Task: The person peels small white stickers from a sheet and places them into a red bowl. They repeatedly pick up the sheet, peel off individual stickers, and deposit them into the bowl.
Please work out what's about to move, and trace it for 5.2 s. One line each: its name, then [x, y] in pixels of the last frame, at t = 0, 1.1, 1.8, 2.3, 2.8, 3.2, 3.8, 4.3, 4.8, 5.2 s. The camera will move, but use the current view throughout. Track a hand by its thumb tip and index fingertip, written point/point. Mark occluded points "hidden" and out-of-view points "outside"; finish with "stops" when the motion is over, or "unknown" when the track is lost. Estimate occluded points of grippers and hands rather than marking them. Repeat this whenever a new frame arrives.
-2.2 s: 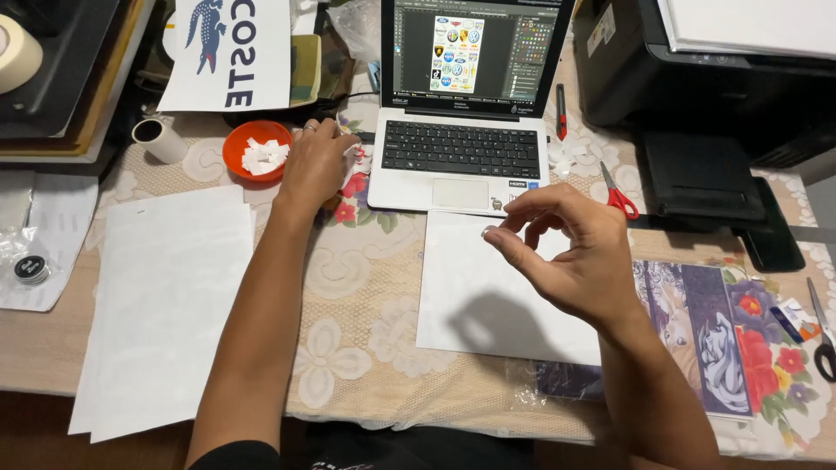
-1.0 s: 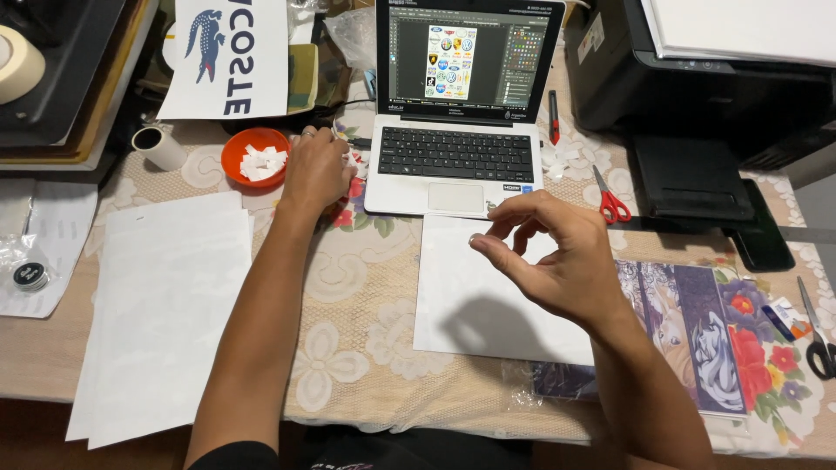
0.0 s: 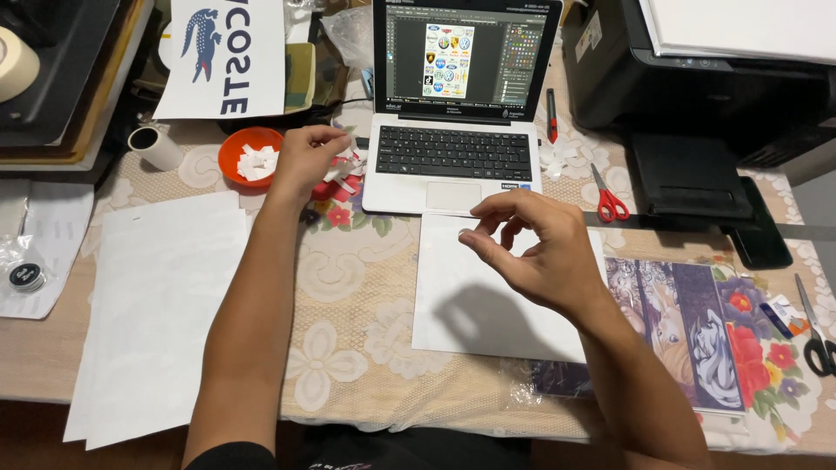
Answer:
small white sticker strip: [349, 141] [492, 201] [495, 210] [494, 209] [494, 208] [496, 208] [496, 211] [488, 217] [487, 210] [497, 208]
left hand: [353, 144]/[353, 137] [483, 201]/[488, 192] [488, 213]/[498, 204] [491, 214]/[500, 210] [493, 217]/[505, 213] [492, 223]/[505, 219] [496, 236]/[503, 221] [485, 235]/[492, 233] [477, 216]/[485, 216] [478, 214]/[486, 208]
right hand: [469, 233]/[475, 215] [494, 201]/[496, 202] [497, 209]/[497, 212] [498, 210]/[497, 213] [496, 209]/[500, 212] [499, 212]/[503, 208] [494, 219]/[500, 210] [481, 230]/[492, 205] [485, 225]/[506, 188] [493, 218]/[521, 186]

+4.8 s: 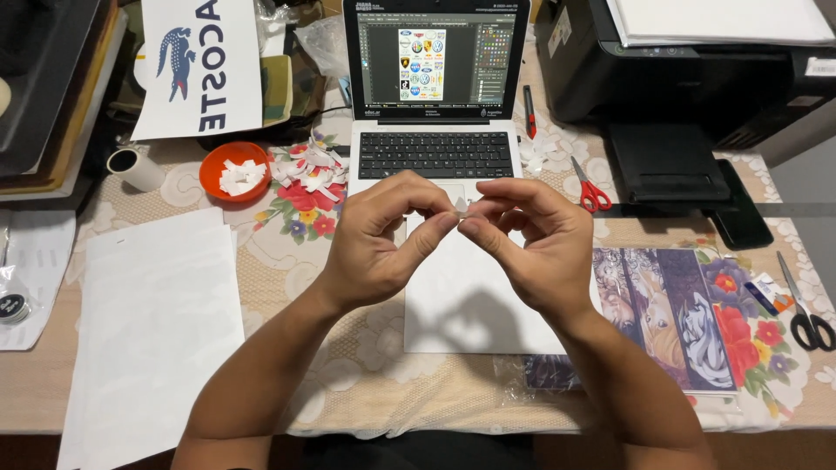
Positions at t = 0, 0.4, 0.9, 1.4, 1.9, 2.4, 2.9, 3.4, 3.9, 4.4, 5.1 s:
left hand: [450, 215]/[457, 214] [451, 212]/[457, 206] [463, 225]/[465, 214] [460, 218]/[462, 202] [465, 224]/[462, 214] [459, 217]/[454, 201] [461, 219]/[442, 197] [462, 215]/[438, 197] [454, 206]/[438, 192] [466, 217]/[464, 197] [458, 214]/[449, 197]
right hand: [461, 223]/[479, 185] [469, 216]/[494, 183] [477, 216]/[495, 207] [466, 216]/[501, 215] [464, 222]/[519, 224] [461, 222]/[514, 207] [469, 219]/[521, 200] [469, 214]/[522, 182] [474, 212]/[520, 175] [473, 212]/[531, 174] [468, 217]/[522, 176]

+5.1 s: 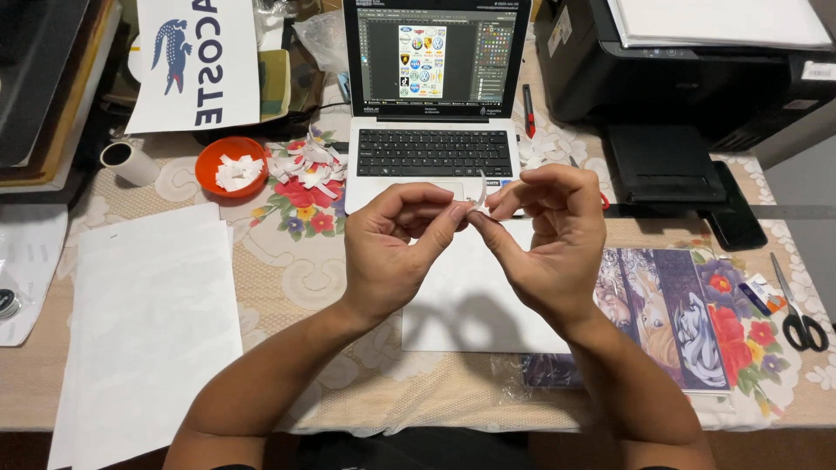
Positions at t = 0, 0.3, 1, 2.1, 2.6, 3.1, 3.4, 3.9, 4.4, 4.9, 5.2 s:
small white sticker strip: [478, 198] [475, 210] [478, 214] [473, 216] [467, 206] [479, 219] [465, 219] [474, 229] [483, 223] [485, 212] [477, 221]
left hand: [461, 212]/[451, 196] [459, 216]/[450, 200] [462, 220]/[455, 206] [459, 214]/[465, 204] [446, 201]/[457, 198] [451, 214]/[449, 200] [454, 219]/[451, 199] [488, 242]/[479, 210] [472, 227]/[476, 231] [460, 215]/[466, 229] [468, 224]/[468, 233]
right hand: [470, 216]/[525, 175] [471, 222]/[522, 172] [482, 222]/[526, 176] [464, 233]/[521, 177] [447, 243]/[501, 172] [460, 233]/[497, 195] [476, 223]/[515, 198] [499, 210]/[523, 195] [500, 211]/[526, 186] [539, 184]/[500, 179] [484, 214]/[487, 226]

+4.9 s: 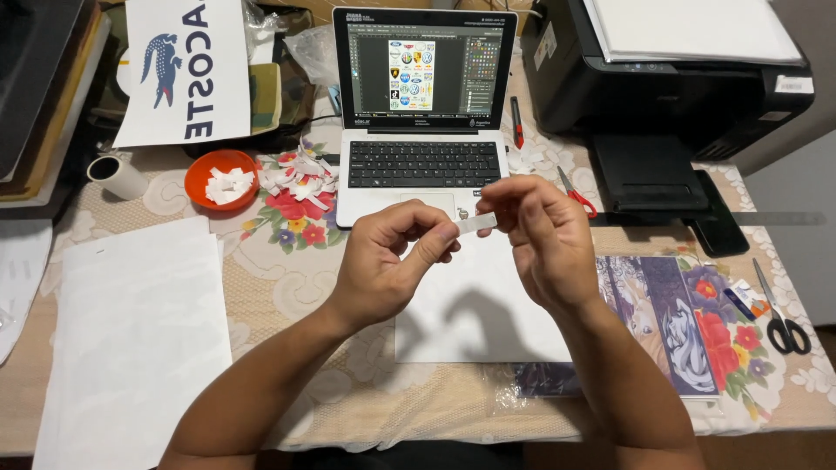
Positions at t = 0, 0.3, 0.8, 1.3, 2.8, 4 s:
small white sticker strip: [475, 223] [467, 232] [477, 229] [459, 234] hidden hidden
left hand: [450, 227]/[457, 240] [458, 235]/[458, 244] [448, 228]/[456, 247] [437, 228]/[439, 254] [343, 237]/[348, 233] [372, 284]/[366, 263]
right hand: [527, 195]/[490, 190] [474, 225]/[477, 237] [536, 187]/[489, 227] [474, 225]/[480, 245] [433, 248]/[418, 262] [545, 250]/[578, 222]

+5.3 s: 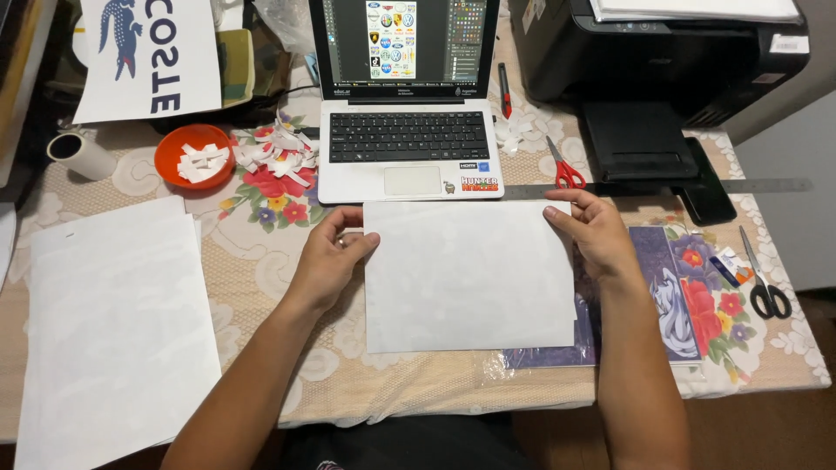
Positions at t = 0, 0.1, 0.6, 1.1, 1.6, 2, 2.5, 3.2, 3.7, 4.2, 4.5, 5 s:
white paper sheet: [469, 274] [469, 273] [438, 208] [395, 187] [405, 228] [389, 159] [349, 184] [326, 184] [310, 183] stops
left hand: [375, 244]/[372, 223] [370, 234]/[369, 216] [323, 266]/[365, 218] [381, 280]/[384, 257] [329, 240]/[345, 206] [316, 335]/[383, 227] [384, 253]/[397, 284] [383, 269]/[375, 255] [386, 268]/[375, 244] [388, 279]/[379, 257] [386, 273]/[375, 251] [383, 263]/[370, 239]
right hand: [549, 214]/[551, 195] [552, 208]/[557, 192] [565, 180]/[572, 175] [521, 166]/[538, 152] [491, 200]/[494, 167] [471, 212]/[484, 203] [387, 260]/[412, 293] [401, 252]/[414, 258] [398, 256]/[409, 259] [397, 254]/[413, 249] [394, 256]/[406, 255] [392, 259]/[406, 246]

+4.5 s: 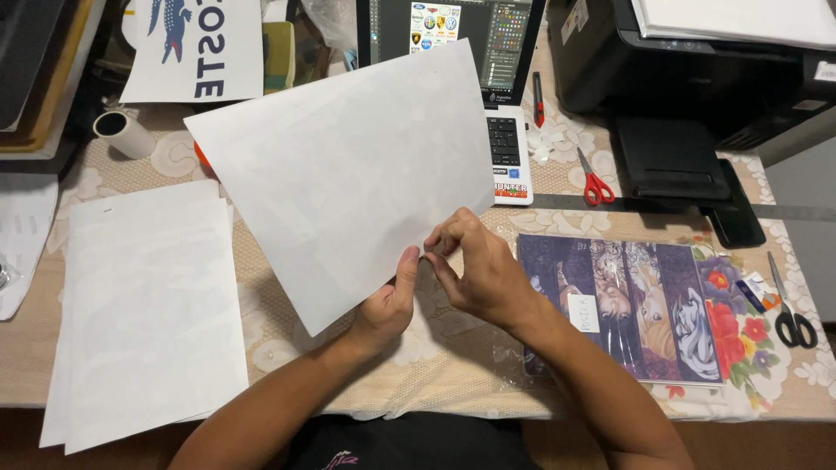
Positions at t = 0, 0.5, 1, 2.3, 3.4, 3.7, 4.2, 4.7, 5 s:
white paper sheet: [353, 175] [354, 175] [362, 178] [403, 175] [443, 197] [443, 195] [437, 189] [427, 182] [491, 238]
small white sticker strip: hidden [426, 248] hidden [422, 252] hidden hidden hidden hidden [448, 387]
left hand: [415, 269]/[406, 247] [416, 259]/[404, 234] [415, 270]/[407, 252] [404, 247]/[399, 239] [417, 261]/[414, 262] [419, 262]/[417, 263] [412, 267]/[411, 265] [420, 245]/[428, 266] [493, 288]/[498, 317]
right hand: [431, 253]/[446, 252] [429, 255]/[447, 243] [436, 249]/[439, 254] [427, 263]/[424, 256] [471, 274]/[455, 261] [466, 287]/[454, 276] [450, 294]/[446, 286] [445, 383]/[438, 392] [478, 397]/[479, 404]

